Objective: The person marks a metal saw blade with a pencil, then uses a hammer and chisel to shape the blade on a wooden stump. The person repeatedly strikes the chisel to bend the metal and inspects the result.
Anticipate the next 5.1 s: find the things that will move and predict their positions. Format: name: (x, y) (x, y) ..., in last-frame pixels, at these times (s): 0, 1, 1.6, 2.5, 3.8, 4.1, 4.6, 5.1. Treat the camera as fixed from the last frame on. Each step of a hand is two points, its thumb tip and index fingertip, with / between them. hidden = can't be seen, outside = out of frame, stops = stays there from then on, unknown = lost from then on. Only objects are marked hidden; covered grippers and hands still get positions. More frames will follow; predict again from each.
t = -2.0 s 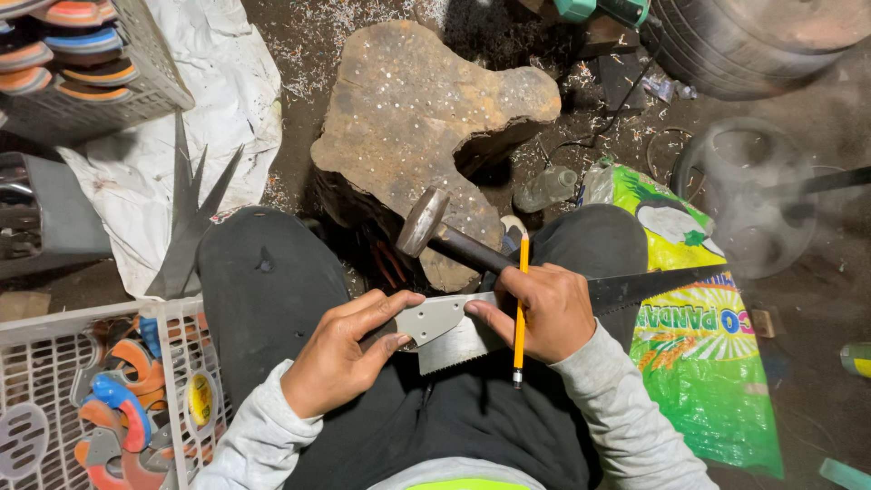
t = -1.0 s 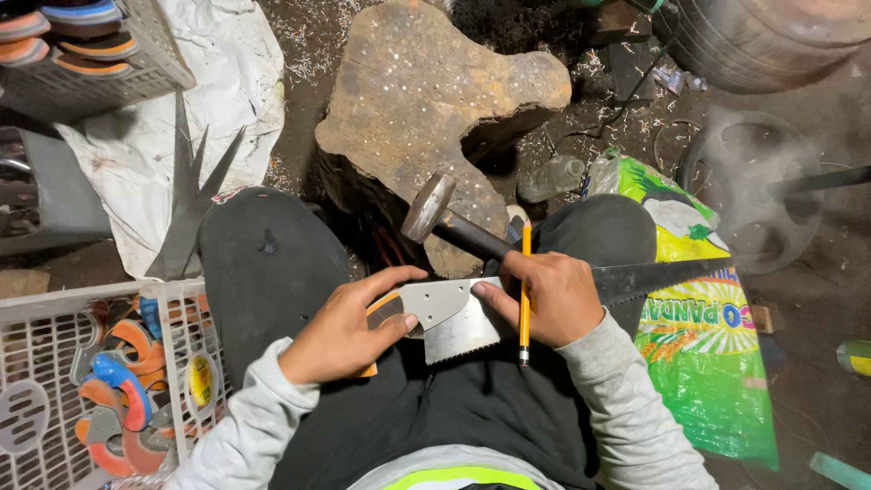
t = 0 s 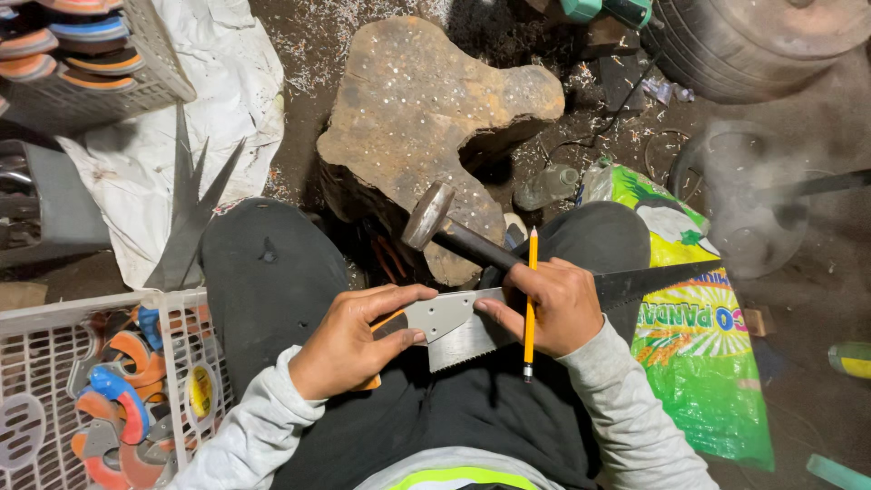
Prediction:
steel saw blade: (572, 297) (571, 295) (554, 303) (580, 293) (568, 291) stops
yellow pencil: (531, 302) (527, 299) (591, 285) (506, 273) (467, 354) (495, 303) (421, 341) (417, 340)
left hand: (420, 336)/(433, 290) (418, 333)/(432, 289) (423, 330)/(433, 289) (420, 325)/(430, 285) (418, 321)/(427, 283) (423, 318)/(433, 280) (402, 320)/(429, 278) (394, 321)/(425, 279)
right hand: (482, 306)/(519, 299) (478, 302)/(516, 293) (559, 256)/(569, 226) (467, 287)/(477, 280) (465, 327)/(453, 314) (452, 310)/(455, 295) (427, 323)/(421, 308) (430, 325)/(425, 314)

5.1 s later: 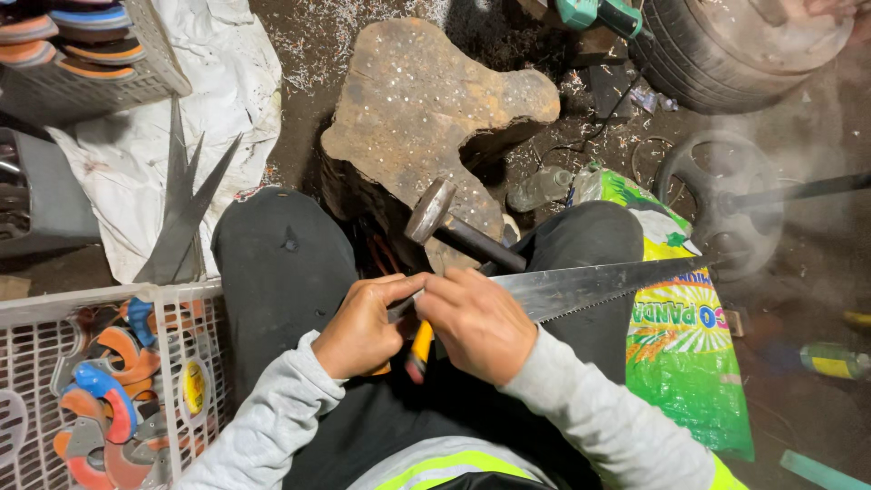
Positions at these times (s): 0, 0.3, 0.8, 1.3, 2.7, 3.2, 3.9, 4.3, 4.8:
steel saw blade: (565, 291) (571, 287) (565, 293) (569, 294) (567, 297) (584, 298) (585, 315) (603, 329) (595, 301)
orange and grey saw handle: (401, 312) (411, 308) (410, 308) (414, 308) (413, 311) (406, 315) (265, 268) (369, 143) (367, 133)
yellow pencil: (423, 338) (517, 304) (446, 292) (492, 287) (509, 365) (536, 325) (557, 332) (571, 345) (560, 311)
left hand: (397, 320)/(429, 279) (426, 319)/(436, 285) (430, 316)/(442, 274) (429, 315)/(438, 281) (428, 322)/(440, 283) (416, 326)/(426, 284) (292, 278)/(272, 226) (389, 148)/(380, 118) (457, 257)/(480, 248)
right hand: (436, 323)/(432, 311) (470, 305)/(466, 290) (429, 315)/(443, 306) (444, 304)/(468, 304) (476, 350)/(455, 333) (489, 299)/(519, 295) (503, 296)/(529, 292) (517, 306)/(543, 304) (516, 267)/(538, 271)

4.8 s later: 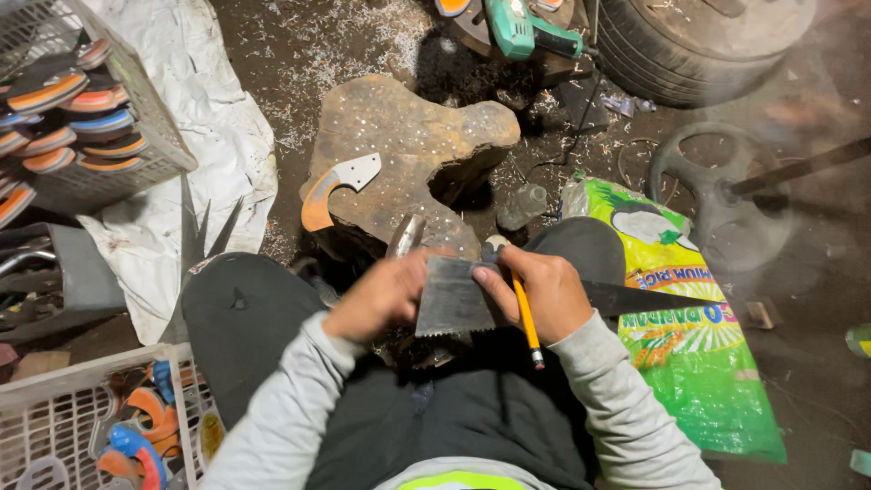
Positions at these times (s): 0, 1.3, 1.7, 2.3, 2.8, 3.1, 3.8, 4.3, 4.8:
yellow pencil: (525, 310) (527, 283) (530, 280) (552, 250) (507, 283) (508, 281) (508, 284) (539, 254) (511, 290)
left hand: (423, 273)/(450, 262) (456, 314)/(474, 298) (459, 314)/(475, 296) (459, 312)/(475, 296) (462, 305)/(469, 301) (463, 302)/(466, 313) (464, 301)/(469, 315) (464, 318)/(472, 312) (461, 309)/(463, 324)
right hand: (477, 274)/(501, 275) (464, 283)/(466, 273) (467, 281)/(467, 272) (484, 266)/(485, 257) (445, 274)/(445, 266) (447, 277)/(448, 268) (446, 278)/(446, 271) (475, 259)/(476, 255) (449, 288)/(451, 282)

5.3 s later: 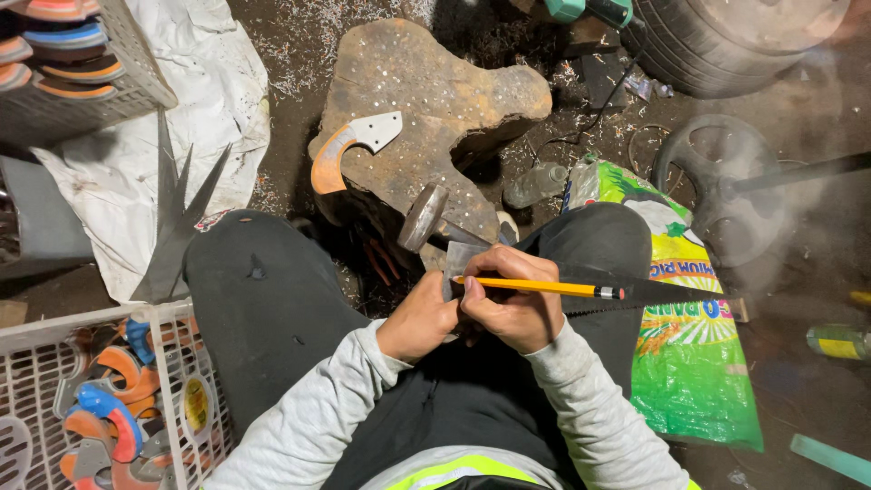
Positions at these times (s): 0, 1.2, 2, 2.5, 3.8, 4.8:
steel saw blade: (574, 297) (439, 56) (80, 62) (110, 55) (222, 97) (324, 210)
orange and grey saw handle: (346, 135) (346, 135) (346, 135) (346, 135) (413, 79) (405, 73)
yellow pencil: (539, 286) (524, 154) (510, 106) (504, 89) (504, 99) (504, 99)
small sledge hammer: (445, 230) (445, 230) (445, 230) (445, 230) (445, 230) (563, 220)
left hand: (481, 299)/(481, 309) (514, 198)/(486, 130) (252, 148)/(187, 111) (241, 133)/(177, 94) (262, 150)/(180, 99) (324, 245)/(297, 187)
right hand: (469, 280)/(474, 271) (486, 121)/(513, 65) (514, 109)/(503, 75) (495, 96)/(515, 54) (416, 88)/(416, 63) (505, 257)/(506, 246)

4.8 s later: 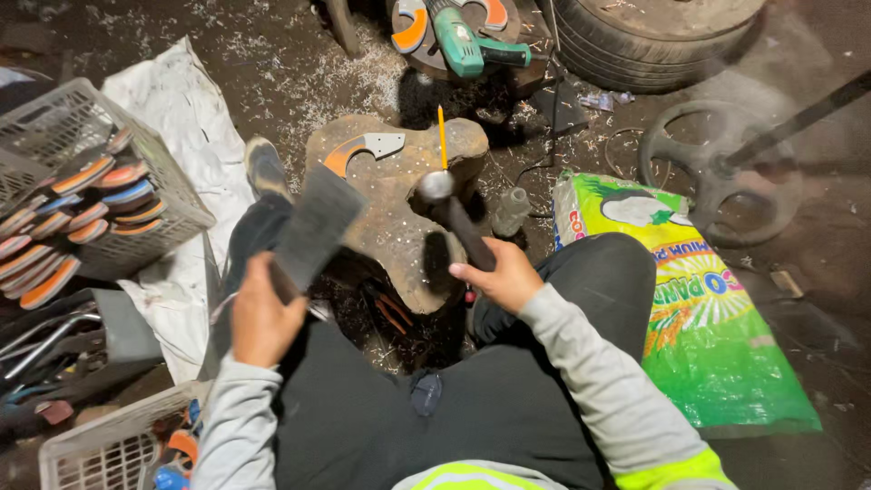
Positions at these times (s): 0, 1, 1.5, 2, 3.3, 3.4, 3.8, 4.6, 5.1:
steel saw blade: (293, 265) (321, 306) (321, 306) (321, 306) (254, 306) (246, 308) (293, 315) (292, 307) (300, 309)
small sledge hammer: (456, 218) (449, 225) (477, 226) (485, 228) (455, 231) (457, 231) (451, 232) (451, 228) (456, 227)
dark metal chisel punch: hidden hidden hidden hidden hidden (262, 292) (319, 301) (337, 245) (347, 264)
left hand: (302, 294)/(269, 253) (358, 379)/(371, 365) (393, 293)/(390, 292) (401, 281)/(396, 279) (296, 310)/(267, 269) (280, 309)/(251, 273) (328, 316)/(304, 276) (355, 262)/(328, 250) (365, 271)/(329, 240)
right hand: (452, 266)/(458, 257) (449, 272)/(464, 277) (467, 274)/(474, 274) (472, 276)/(483, 279) (462, 266)/(476, 256) stops

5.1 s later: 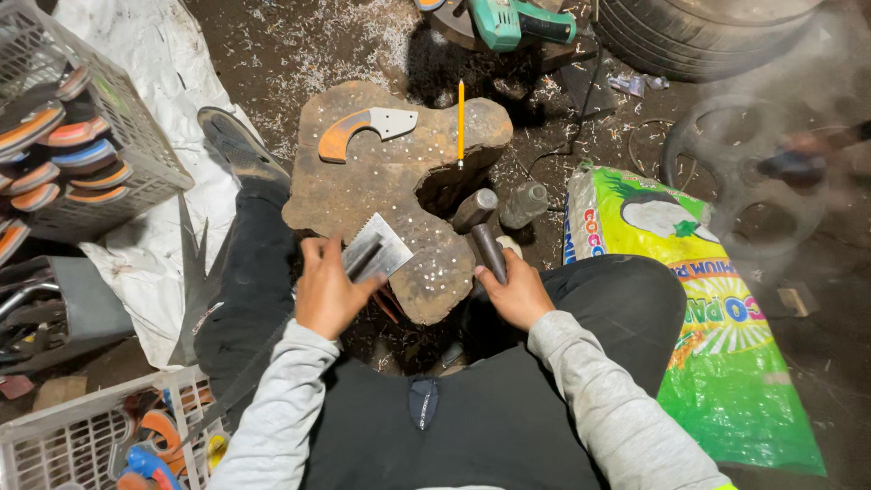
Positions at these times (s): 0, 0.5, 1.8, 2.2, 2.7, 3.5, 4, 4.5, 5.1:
small sledge hammer: (483, 234) (483, 236) (484, 235) (485, 233) (484, 234) (483, 234) (482, 235) (540, 210) (607, 344)
dark metal chisel punch: (359, 264) (358, 209) (355, 212) (345, 215) (346, 215) (346, 217) (362, 217) (409, 238) (420, 229)
left hand: (378, 273)/(340, 237) (352, 161)/(356, 214) (343, 170)/(354, 217) (323, 172)/(337, 220) (323, 173)/(337, 222) (330, 175)/(344, 223) (361, 181)/(371, 225) (423, 205)/(419, 230) (429, 207)/(425, 230)
right hand: (479, 269)/(494, 264) (478, 270)/(493, 266) (478, 269)/(492, 267) (479, 267)/(494, 266) (479, 267)/(493, 265) (478, 267)/(492, 266) (478, 270)/(493, 270) (518, 274)/(530, 240) (508, 274)/(515, 254)

